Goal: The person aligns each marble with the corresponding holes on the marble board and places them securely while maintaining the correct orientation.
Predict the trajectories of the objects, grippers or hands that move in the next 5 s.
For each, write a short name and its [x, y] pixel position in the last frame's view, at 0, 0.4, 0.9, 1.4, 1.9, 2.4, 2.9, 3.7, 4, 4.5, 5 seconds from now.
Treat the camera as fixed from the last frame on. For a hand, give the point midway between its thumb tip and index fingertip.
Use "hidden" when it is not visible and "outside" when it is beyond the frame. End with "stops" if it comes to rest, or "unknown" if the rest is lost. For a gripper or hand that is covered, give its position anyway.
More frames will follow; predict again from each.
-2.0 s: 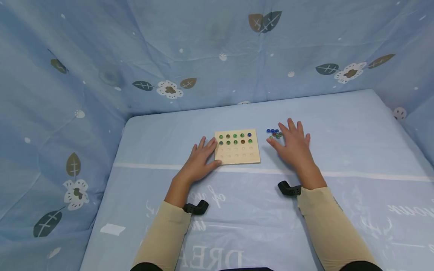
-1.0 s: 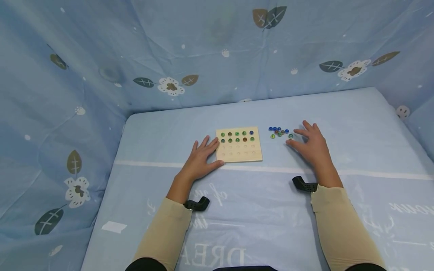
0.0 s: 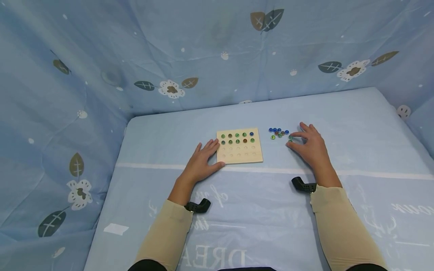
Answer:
green glass marble: hidden hidden [289, 142] [290, 141] [290, 141] [290, 141] [281, 138] [237, 143] [227, 145] [224, 148] [224, 149]
right hand: [289, 140] [289, 143] [289, 143] [288, 143] [289, 143] [289, 142] [281, 138] [234, 144] [223, 144] [221, 146] [221, 149]

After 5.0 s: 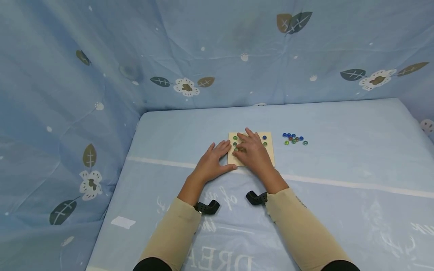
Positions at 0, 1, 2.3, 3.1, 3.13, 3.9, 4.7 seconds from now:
right hand: [233, 151] [233, 150] [276, 129] [284, 132] stops

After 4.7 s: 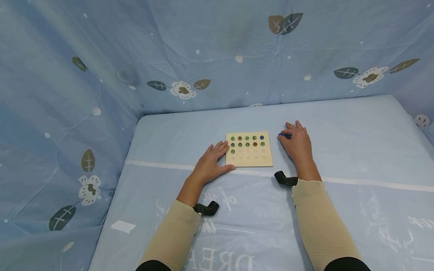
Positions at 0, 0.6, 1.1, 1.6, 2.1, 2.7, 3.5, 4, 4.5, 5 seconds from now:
blue glass marble: [280, 135] [278, 132] [265, 134] [244, 144] [234, 155] stops
right hand: [279, 134] [277, 132] [263, 134] [241, 145] [231, 157] [231, 160] [230, 159] [235, 148] [250, 137] [275, 128]

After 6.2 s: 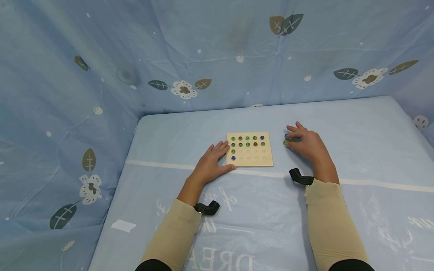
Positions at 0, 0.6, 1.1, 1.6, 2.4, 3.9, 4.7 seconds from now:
light green glass marble: [285, 142] [285, 142] [283, 142] [284, 142] [283, 140] [241, 149] [241, 150]
right hand: [285, 141] [284, 143] [281, 142] [281, 143] [280, 140] [237, 149] [237, 150]

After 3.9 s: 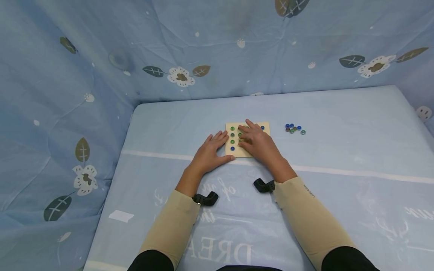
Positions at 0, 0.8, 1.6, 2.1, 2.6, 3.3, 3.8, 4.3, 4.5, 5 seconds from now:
right hand: [236, 141] [236, 142] [236, 138] [242, 131] [261, 122] [285, 117] [291, 118] [290, 122] [290, 122] [288, 124]

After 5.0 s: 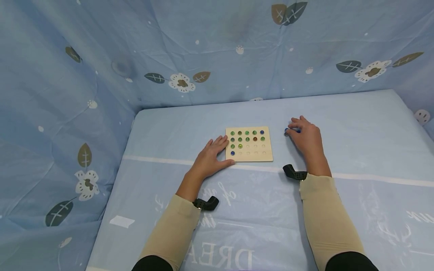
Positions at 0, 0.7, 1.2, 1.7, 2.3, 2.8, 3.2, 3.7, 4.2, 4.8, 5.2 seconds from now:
reddish-brown glass marble: [286, 134] [282, 135] [280, 136] [279, 136] [278, 135] [272, 132] [261, 134] [252, 140] [244, 148] [241, 153] [240, 153]
right hand: [287, 128] [283, 135] [281, 136] [279, 136] [278, 135] [271, 131] [260, 134] [249, 142] [241, 151] [239, 156] [239, 151]

